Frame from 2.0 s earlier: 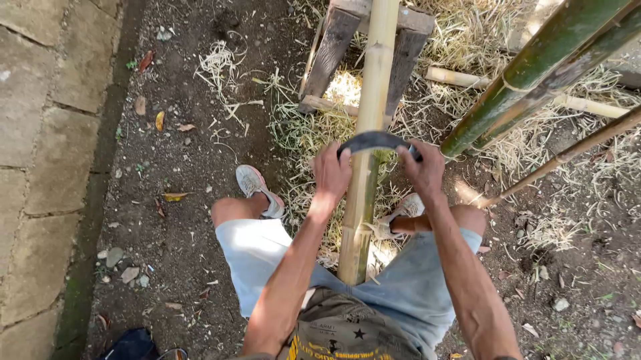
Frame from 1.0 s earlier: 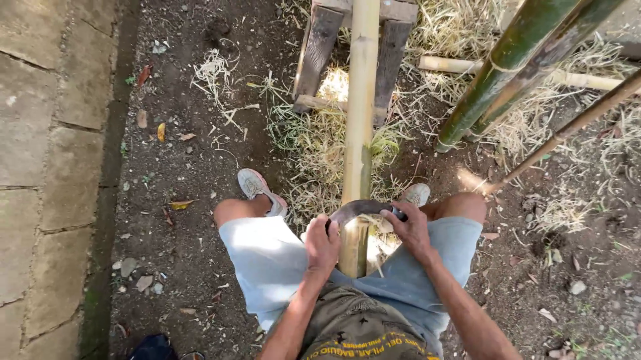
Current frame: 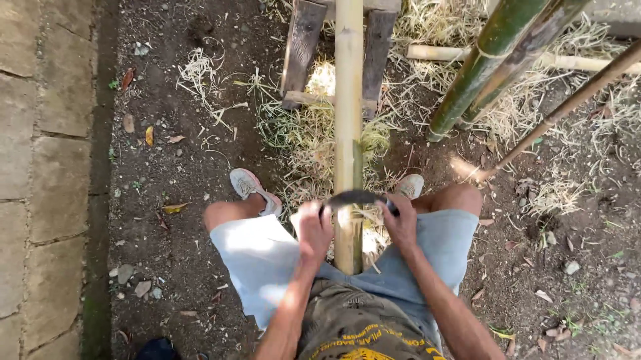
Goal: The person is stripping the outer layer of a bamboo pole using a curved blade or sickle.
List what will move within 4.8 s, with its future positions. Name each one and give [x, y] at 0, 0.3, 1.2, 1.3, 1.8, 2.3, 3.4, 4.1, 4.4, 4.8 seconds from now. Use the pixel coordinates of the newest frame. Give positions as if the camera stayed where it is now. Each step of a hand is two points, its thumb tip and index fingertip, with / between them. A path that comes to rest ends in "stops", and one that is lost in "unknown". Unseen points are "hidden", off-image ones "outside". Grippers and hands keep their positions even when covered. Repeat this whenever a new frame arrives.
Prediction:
curved dark sickle: [357, 197] [358, 199] [360, 168] [361, 200] [359, 208] [365, 122] [366, 197] [363, 116] [366, 158] [368, 210]
left hand: [327, 208]/[323, 209] [330, 211]/[323, 208] [332, 177]/[329, 183] [333, 212]/[327, 214] [328, 224]/[322, 220] [336, 136]/[332, 136] [336, 213]/[328, 206] [334, 127]/[325, 119] [338, 171]/[332, 165] [339, 225]/[336, 221]
right hand: [377, 204]/[388, 195] [382, 206]/[391, 198] [379, 178]/[385, 174] [380, 208]/[384, 198] [376, 216]/[382, 207] [384, 130]/[388, 133] [383, 203]/[386, 196] [379, 124]/[383, 121] [382, 168]/[386, 161] [385, 219]/[387, 207]

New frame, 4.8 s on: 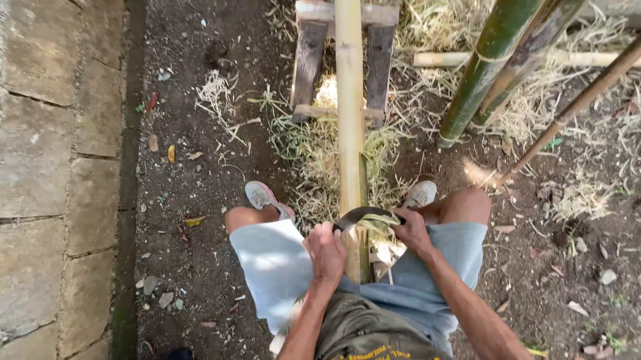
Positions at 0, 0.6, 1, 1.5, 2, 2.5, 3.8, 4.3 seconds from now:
curved dark sickle: [367, 212] [359, 119] [365, 144] [369, 204] [367, 119] [365, 144] [364, 126] [365, 197]
left hand: [336, 228]/[333, 225] [330, 135]/[325, 129] [335, 158]/[331, 152] [340, 223]/[336, 218] [335, 140]/[334, 138] [339, 164]/[334, 152] [339, 141]/[332, 136] [341, 214]/[336, 211]
right hand: [386, 221]/[387, 209] [376, 127]/[379, 123] [380, 150]/[384, 143] [390, 210]/[393, 199] [387, 128]/[390, 126] [382, 153]/[387, 146] [380, 134]/[384, 126] [385, 205]/[387, 202]

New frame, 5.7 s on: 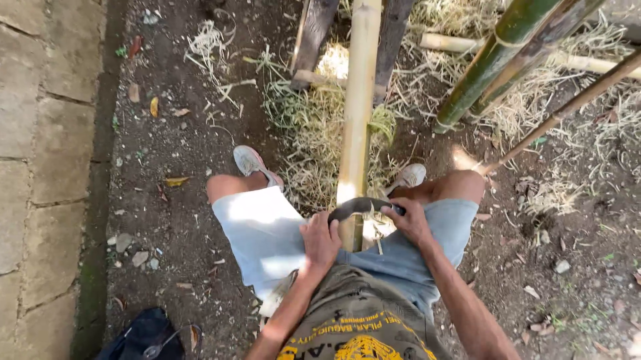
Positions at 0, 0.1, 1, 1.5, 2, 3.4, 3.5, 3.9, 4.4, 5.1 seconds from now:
curved dark sickle: [363, 205] [364, 193] [355, 205] [361, 199] [359, 183] [355, 153] [355, 154] [364, 96] [357, 138] [354, 126]
left hand: [334, 217]/[328, 212] [335, 208]/[330, 207] [328, 215]/[322, 212] [334, 207]/[329, 203] [330, 196]/[321, 186] [321, 172]/[320, 176] [327, 168]/[326, 172] [338, 108]/[336, 104] [333, 149]/[327, 139] [328, 135]/[328, 133]
right hand: [382, 205]/[387, 199] [384, 201]/[386, 199] [377, 212]/[383, 216] [385, 198]/[391, 194] [382, 189]/[387, 188] [386, 161]/[391, 144] [386, 164]/[390, 154] [393, 104]/[405, 106] [384, 153]/[396, 149] [385, 136]/[398, 139]

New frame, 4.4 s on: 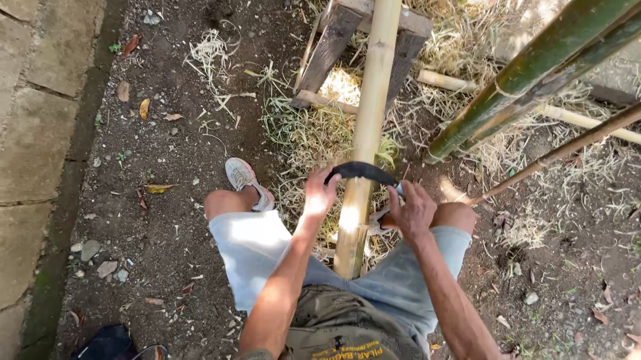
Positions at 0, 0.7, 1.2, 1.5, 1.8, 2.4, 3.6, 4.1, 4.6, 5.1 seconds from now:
curved dark sickle: [364, 170] [363, 158] [365, 141] [357, 185] [352, 213] [367, 129] [367, 127] [355, 201] [356, 161] [337, 171]
long pale partly stripped bamboo pole: [369, 130] [369, 130] [369, 130] [369, 130] [369, 130] [369, 130] [369, 130] [369, 130] [370, 130] [362, 110]
left hand: [337, 178]/[332, 167] [337, 165]/[336, 162] [339, 148]/[336, 143] [333, 192]/[327, 184] [327, 223]/[320, 213] [339, 138]/[333, 130] [338, 138]/[331, 139] [328, 209]/[322, 206] [355, 228]/[354, 215] [360, 223]/[341, 216]
right hand: [391, 188]/[402, 185] [393, 173]/[403, 176] [391, 153]/[401, 152] [385, 201]/[394, 197] [379, 227]/[388, 220] [394, 140]/[403, 141] [393, 135]/[402, 137] [382, 213]/[390, 205] [385, 184]/[381, 183] [366, 187]/[365, 180]

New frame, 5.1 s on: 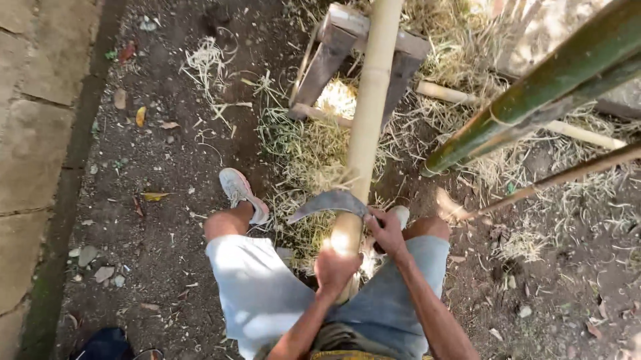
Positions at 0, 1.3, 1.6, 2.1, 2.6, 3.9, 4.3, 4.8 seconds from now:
curved dark sickle: [338, 200] [377, 175] [374, 197] [366, 244] [377, 203] [366, 245] [369, 233] [369, 158]
long pale partly stripped bamboo pole: [364, 142] [367, 162] stops
left hand: [359, 255]/[341, 246] [359, 180]/[350, 168] [356, 207]/[347, 199] [349, 259]/[341, 256] [353, 213]/[345, 209] [341, 257]/[335, 250] [343, 243]/[335, 243] [345, 165]/[337, 158]
right hand: [366, 218]/[366, 209] [391, 187]/[391, 180] [386, 206]/[388, 199] [380, 250]/[378, 242] [396, 209]/[396, 200] [382, 253]/[385, 243] [390, 241]/[390, 231] [390, 170]/[391, 164]

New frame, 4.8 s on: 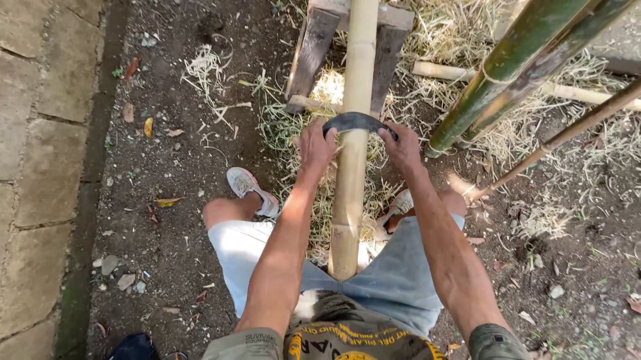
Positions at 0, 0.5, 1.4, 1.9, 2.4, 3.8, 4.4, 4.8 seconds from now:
curved dark sickle: [358, 121] [357, 160] [354, 190] [346, 122] [347, 180] [348, 134] [345, 209] [344, 181]
left hand: [334, 130]/[325, 125] [332, 170]/[325, 162] [329, 202]/[323, 202] [323, 135]/[315, 132] [320, 188]/[311, 185] [326, 143]/[320, 144] [320, 224]/[311, 217] [322, 190]/[313, 185]
right hand: [380, 130]/[381, 126] [378, 168]/[383, 163] [381, 195]/[385, 187] [371, 132]/[377, 127] [373, 190]/[378, 181] [377, 143]/[384, 138] [374, 220]/[379, 207] [377, 190]/[381, 182]

